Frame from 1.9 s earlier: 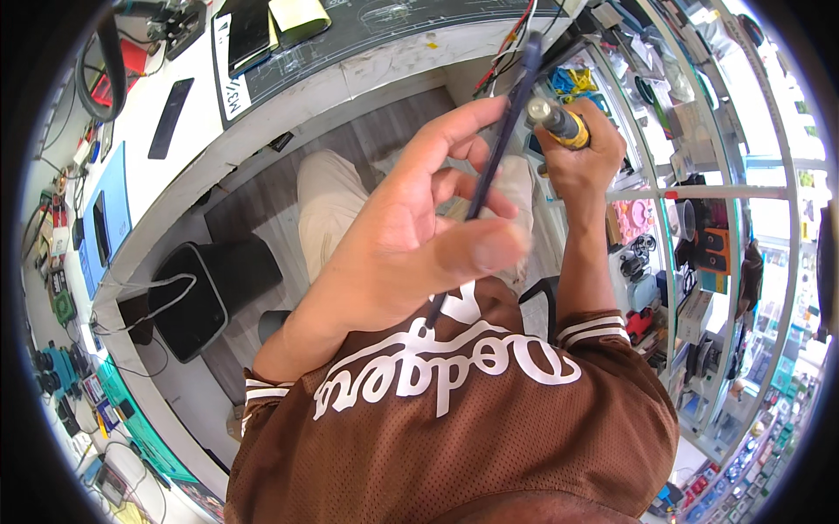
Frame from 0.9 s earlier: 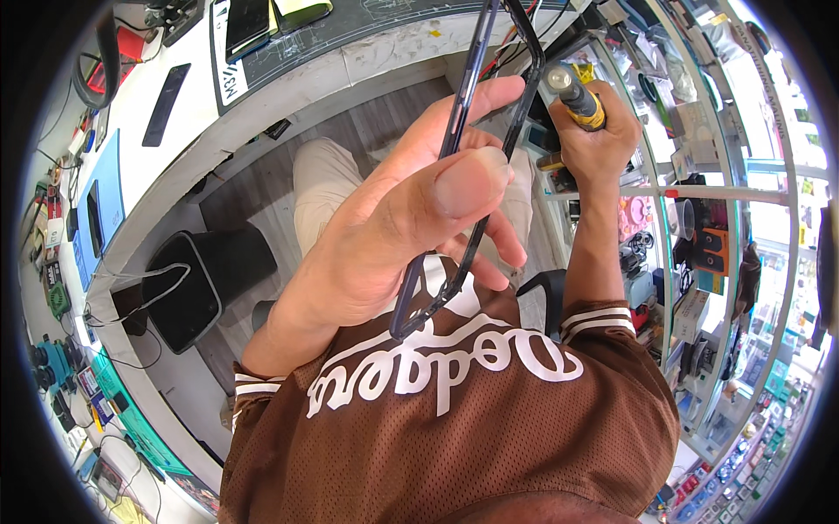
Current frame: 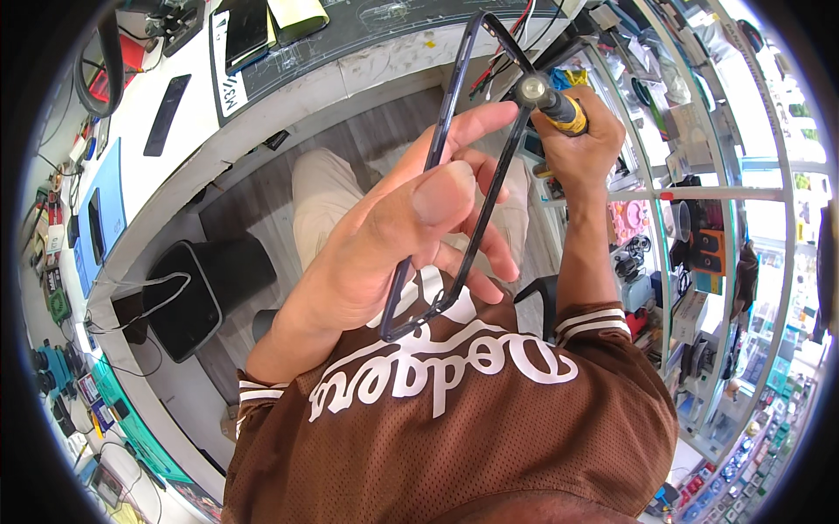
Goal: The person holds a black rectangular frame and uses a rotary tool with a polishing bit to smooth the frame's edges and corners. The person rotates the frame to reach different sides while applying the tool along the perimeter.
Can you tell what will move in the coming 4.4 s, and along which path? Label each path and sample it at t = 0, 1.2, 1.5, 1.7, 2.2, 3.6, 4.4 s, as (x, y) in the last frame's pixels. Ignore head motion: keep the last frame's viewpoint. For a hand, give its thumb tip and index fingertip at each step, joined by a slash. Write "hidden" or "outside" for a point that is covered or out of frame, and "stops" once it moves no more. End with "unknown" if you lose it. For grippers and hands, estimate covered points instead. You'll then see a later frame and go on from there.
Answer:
black rectangular phone frame: (463, 177) (482, 165) (479, 161) (481, 163) (488, 166) stops
yellow and black rotary tool: (564, 111) (544, 144) (538, 147) (545, 143) (548, 143) stops
left hand: (436, 140)/(490, 129) (543, 242)/(462, 99) (542, 254)/(458, 98) (548, 256)/(459, 98) (553, 266)/(461, 100) stops
right hand: (533, 107)/(553, 102) (516, 132)/(534, 136) (510, 132)/(529, 137) (516, 126)/(536, 131) stops

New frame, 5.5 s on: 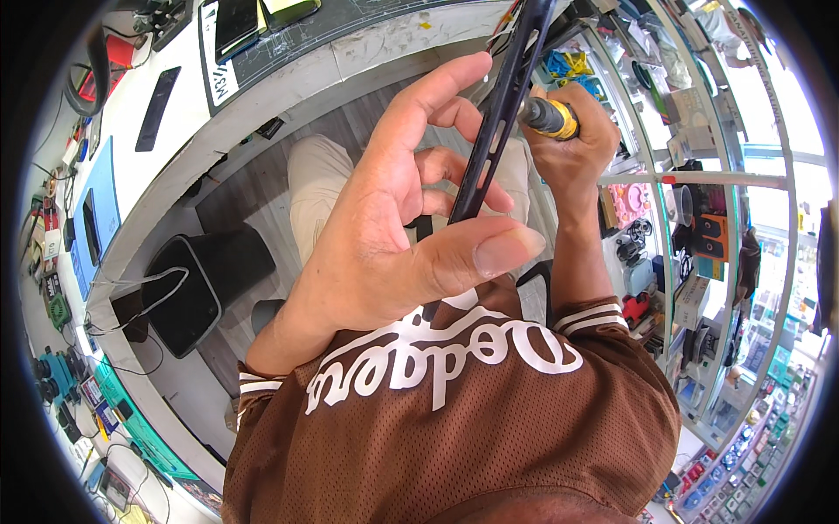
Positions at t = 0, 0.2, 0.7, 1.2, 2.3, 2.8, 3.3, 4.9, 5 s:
black rectangular phone frame: (488, 144) (487, 143) (490, 148) (492, 147) (503, 98) (573, 119) (613, 148) (629, 123) (630, 121)
yellow and black rotary tool: (554, 118) (554, 120) (558, 114) (558, 109) (607, 116) (660, 119) (685, 146) (610, 154) (609, 153)
left hand: (551, 250)/(461, 78) (547, 249)/(463, 78) (546, 250)/(465, 78) (555, 256)/(465, 77) (500, 81)/(512, 75) (601, 105)/(583, 110) (615, 187)/(596, 163) (652, 194)/(590, 131) (650, 194)/(590, 130)
right hand: (522, 100)/(540, 106) (520, 100)/(541, 105) (521, 96)/(543, 98) (523, 91)/(544, 92) (590, 95)/(556, 91) (623, 101)/(601, 102) (656, 124)/(637, 130) (594, 142)/(606, 144) (595, 142)/(607, 144)

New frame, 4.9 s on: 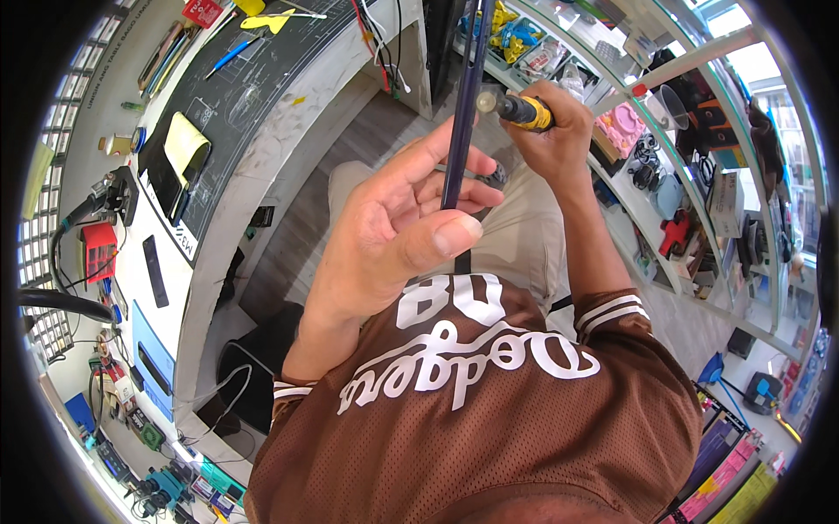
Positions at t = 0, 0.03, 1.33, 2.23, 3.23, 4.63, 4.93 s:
black rectangular phone frame: (464, 105) (464, 101) (478, 90) (486, 92) (444, 67) (416, 76) (414, 75)
yellow and black rotary tool: (528, 113) (527, 112) (535, 112) (544, 108) (531, 131) (522, 125) (523, 123)
left hand: (469, 225)/(461, 123) (468, 225)/(461, 122) (487, 215)/(470, 115) (492, 228)/(479, 115) (427, 116)/(447, 91) (405, 153)/(418, 92) (400, 157)/(419, 94)
right hand: (505, 110)/(519, 105) (506, 110)/(519, 105) (516, 104)/(535, 103) (524, 102)/(543, 101) (512, 121)/(529, 117) (506, 110)/(526, 113) (506, 109)/(524, 113)

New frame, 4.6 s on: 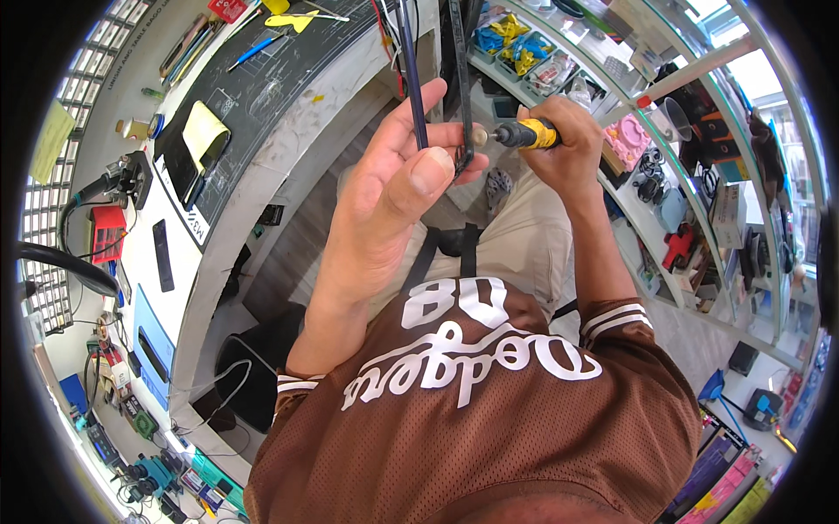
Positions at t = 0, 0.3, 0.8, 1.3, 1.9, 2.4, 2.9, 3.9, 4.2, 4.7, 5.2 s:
black rectangular phone frame: (438, 79) (436, 77) (438, 75) (440, 80) (450, 88) (452, 89) (455, 89) (399, 99) (415, 124) (408, 128) (418, 146)
yellow and black rotary tool: (531, 134) (532, 132) (535, 132) (535, 129) (543, 127) (539, 121) (540, 117) (504, 133) (483, 158) (475, 145) (482, 136)
left hand: (429, 140)/(436, 96) (425, 143)/(438, 98) (424, 141)/(441, 97) (432, 149)/(444, 98) (444, 166)/(455, 106) (450, 179)/(453, 109) (456, 193)/(450, 106) (397, 160)/(400, 117) (440, 201)/(392, 142) (428, 205)/(384, 140) (436, 179)/(392, 128)
right hand: (516, 120)/(535, 122) (516, 119)/(533, 122) (519, 118)/(535, 121) (519, 114)/(534, 117) (523, 115)/(538, 117) (521, 110)/(537, 111) (521, 111)/(535, 108) (488, 144)/(503, 130) (472, 165)/(482, 153) (460, 152)/(473, 141) (468, 146)/(478, 131)

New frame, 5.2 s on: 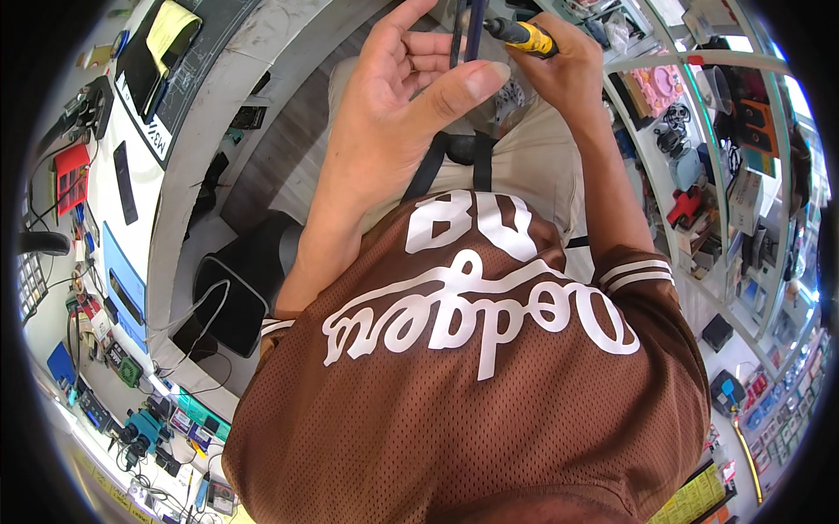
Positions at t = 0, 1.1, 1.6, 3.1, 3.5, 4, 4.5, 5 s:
black rectangular phone frame: (467, 24) (523, 13) (530, 13) stops
yellow and black rotary tool: (528, 37) (565, 47) (572, 46) (565, 47) (568, 47) (575, 43) stops
left hand: (496, 66)/(426, 2) (530, 111)/(473, 1) (540, 117)/(482, 0) (542, 120)/(472, 1) (541, 118)/outside (544, 124)/outside (540, 129)/(474, 4) (538, 131)/(474, 5)
right hand: (510, 45)/(526, 31) (541, 47)/(563, 42) (544, 45)/(568, 39) (542, 49)/(563, 42) (542, 48)/(565, 41) (548, 44)/(568, 35) (548, 46)/(568, 37) (550, 39)/(571, 32)

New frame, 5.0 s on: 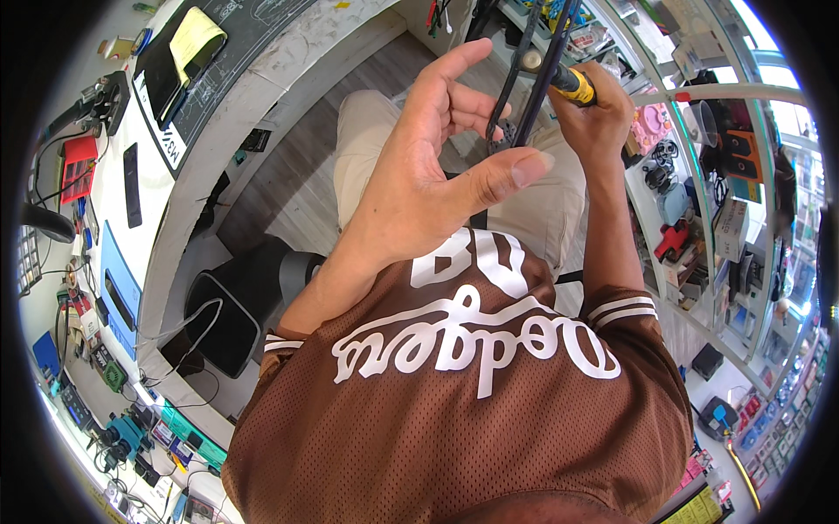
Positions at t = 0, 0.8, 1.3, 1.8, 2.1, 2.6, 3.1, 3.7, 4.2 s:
black rectangular phone frame: (531, 65) (533, 62) (531, 67) (540, 71) (541, 73) (543, 75) (540, 77) (543, 78) (547, 79)
yellow and black rotary tool: (574, 85) (563, 100) (563, 113) (569, 112) (568, 110) (576, 105) (574, 105) (574, 109) (572, 113)
left hand: (533, 171)/(482, 53) (534, 172)/(483, 49) (540, 183)/(470, 34) (554, 199)/(469, 29) (558, 205)/(470, 31) (551, 206)/(475, 36) (553, 209)/(474, 37) unknown
right hand: (546, 82)/(566, 76) (544, 94)/(559, 90) (542, 101)/(557, 100) (545, 95)/(558, 95) (543, 94)/(559, 96) (550, 84)/(564, 90) (550, 87)/(565, 92) (550, 90)/(566, 96) (545, 95)/(559, 97)

